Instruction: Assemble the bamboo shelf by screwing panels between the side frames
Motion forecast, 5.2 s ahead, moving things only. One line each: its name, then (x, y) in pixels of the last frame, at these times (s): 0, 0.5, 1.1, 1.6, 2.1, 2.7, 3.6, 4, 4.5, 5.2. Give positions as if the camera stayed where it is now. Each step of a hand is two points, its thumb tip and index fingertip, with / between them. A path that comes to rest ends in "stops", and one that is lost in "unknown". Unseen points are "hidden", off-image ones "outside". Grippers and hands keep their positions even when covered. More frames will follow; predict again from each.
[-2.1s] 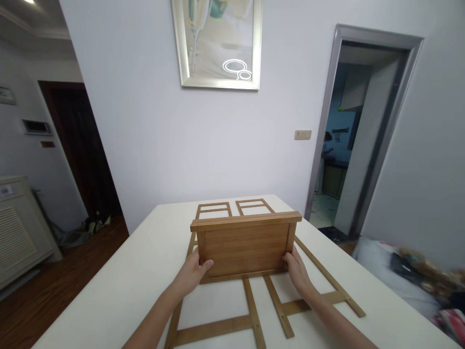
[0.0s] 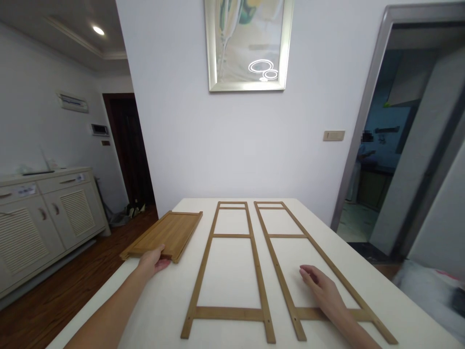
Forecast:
bamboo ladder-style side frame: (231, 248) (231, 248) (231, 248) (231, 248) (231, 247) (246, 245) (254, 242) (253, 242) (265, 212) (320, 256)
bamboo ladder-style side frame: (291, 247) (291, 247) (291, 247) (290, 248) (299, 250) stops
left hand: (167, 243)/(164, 250) (169, 244)/(161, 257) (207, 271)/(201, 269) (203, 273)/(200, 272) (201, 270)/(199, 270) (224, 249)/(227, 242) (254, 220)/(255, 216) (251, 214)/(253, 217) (270, 261)/(267, 231) (228, 273)/(236, 277)
right hand: (301, 268)/(300, 269) (302, 269)/(301, 271) (321, 273)/(321, 268) (345, 284)/(346, 290) (357, 285)/(358, 288) (309, 282)/(302, 270) (254, 305)/(251, 296) (255, 307)/(253, 304) (283, 270)/(276, 261) outside

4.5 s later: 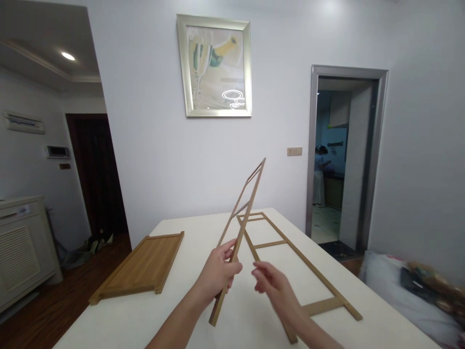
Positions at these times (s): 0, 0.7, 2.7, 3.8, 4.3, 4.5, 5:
bamboo ladder-style side frame: (240, 221) (288, 254) (219, 264) (217, 271) stops
left hand: (244, 263)/(242, 238) (210, 287)/(218, 289) (193, 278)/(193, 282) (202, 301)/(204, 301) (200, 299)/(201, 305) stops
right hand: (256, 270)/(252, 265) (404, 257)/(381, 251) unknown

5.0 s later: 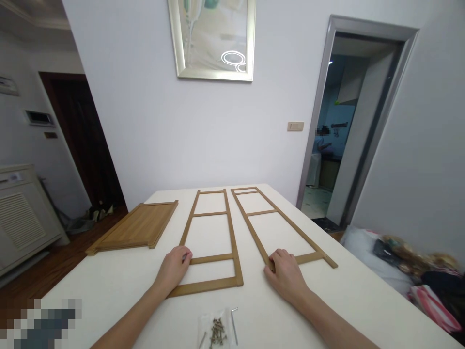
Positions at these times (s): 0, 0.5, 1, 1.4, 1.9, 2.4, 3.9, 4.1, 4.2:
bamboo ladder-style side frame: (266, 220) (266, 220) (266, 220) (266, 220) (266, 220) (266, 220) (258, 226) (263, 224) (263, 220)
left hand: (190, 252)/(192, 256) (190, 253)/(191, 255) (186, 260)/(188, 259) (185, 259)/(188, 258) (186, 258)/(188, 260) (191, 256)/(193, 261) (191, 208)/(197, 209) (180, 220)/(183, 215) (179, 226)/(183, 224)
right hand: (271, 262)/(272, 266) (274, 266)/(274, 269) (272, 268)/(272, 268) (274, 268)/(273, 270) (273, 266)/(273, 269) (273, 262)/(273, 266) (362, 344)/(348, 326) (385, 307)/(365, 296) (376, 281)/(356, 272)

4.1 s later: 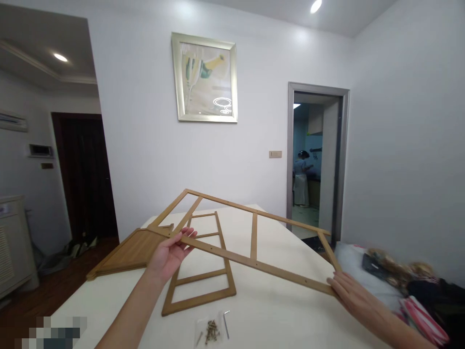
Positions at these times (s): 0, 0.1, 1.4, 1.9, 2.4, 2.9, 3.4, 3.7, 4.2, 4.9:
bamboo ladder-style side frame: (251, 238) (250, 235) (240, 232) (243, 235) (249, 232) (250, 232) (264, 237) (262, 237) (245, 239) (243, 239)
right hand: (336, 290)/(324, 285) (329, 271)/(318, 267) (243, 270)/(242, 269) (240, 281)/(243, 275) (258, 280)/(254, 272) (259, 280)/(257, 277) (273, 267)/(276, 266) (270, 267)/(271, 265) (253, 282)/(250, 270) (255, 282)/(252, 271)

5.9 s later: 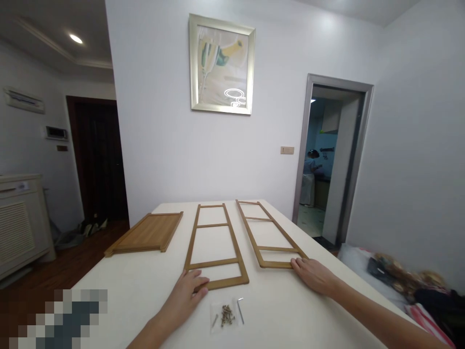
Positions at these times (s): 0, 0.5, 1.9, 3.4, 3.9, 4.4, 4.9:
bamboo ladder-style side frame: (264, 230) (265, 232) (278, 231) stops
left hand: (205, 286)/(210, 280) (205, 286)/(210, 281) (200, 287)/(205, 285) (199, 279)/(202, 275) (166, 250)/(163, 243) (166, 246)/(164, 249) (161, 246)/(160, 247)
right hand: (300, 267)/(291, 264) (305, 269)/(296, 266) (286, 268)/(283, 259) (267, 261)/(267, 249) (248, 263)/(247, 255) stops

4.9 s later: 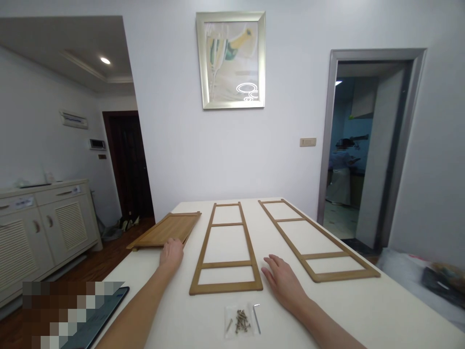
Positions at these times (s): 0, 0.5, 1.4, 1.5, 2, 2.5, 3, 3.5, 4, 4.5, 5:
bamboo shelf panel: (167, 231) (196, 233) (273, 251) (274, 253) (255, 242) (222, 223) (223, 227) (224, 229) (224, 230) (224, 225) (223, 221)
left hand: (178, 244)/(177, 245) (204, 250)/(213, 241) (226, 254)/(221, 240) (216, 243)/(220, 244) (230, 250)/(229, 259) (203, 247)/(203, 251) (205, 249)/(205, 251) (206, 247)/(205, 252) (206, 247)/(205, 252) (204, 249)/(204, 248) (202, 253)/(202, 248)
right hand: (264, 268)/(263, 260) (268, 260)/(265, 258) (305, 246)/(304, 242) (306, 245)/(305, 243) (287, 245)/(280, 243) (246, 244)/(246, 233) (247, 246)/(247, 237) (246, 243)/(246, 237) (246, 244)/(246, 238) (248, 246)/(249, 239) (248, 254)/(250, 254)

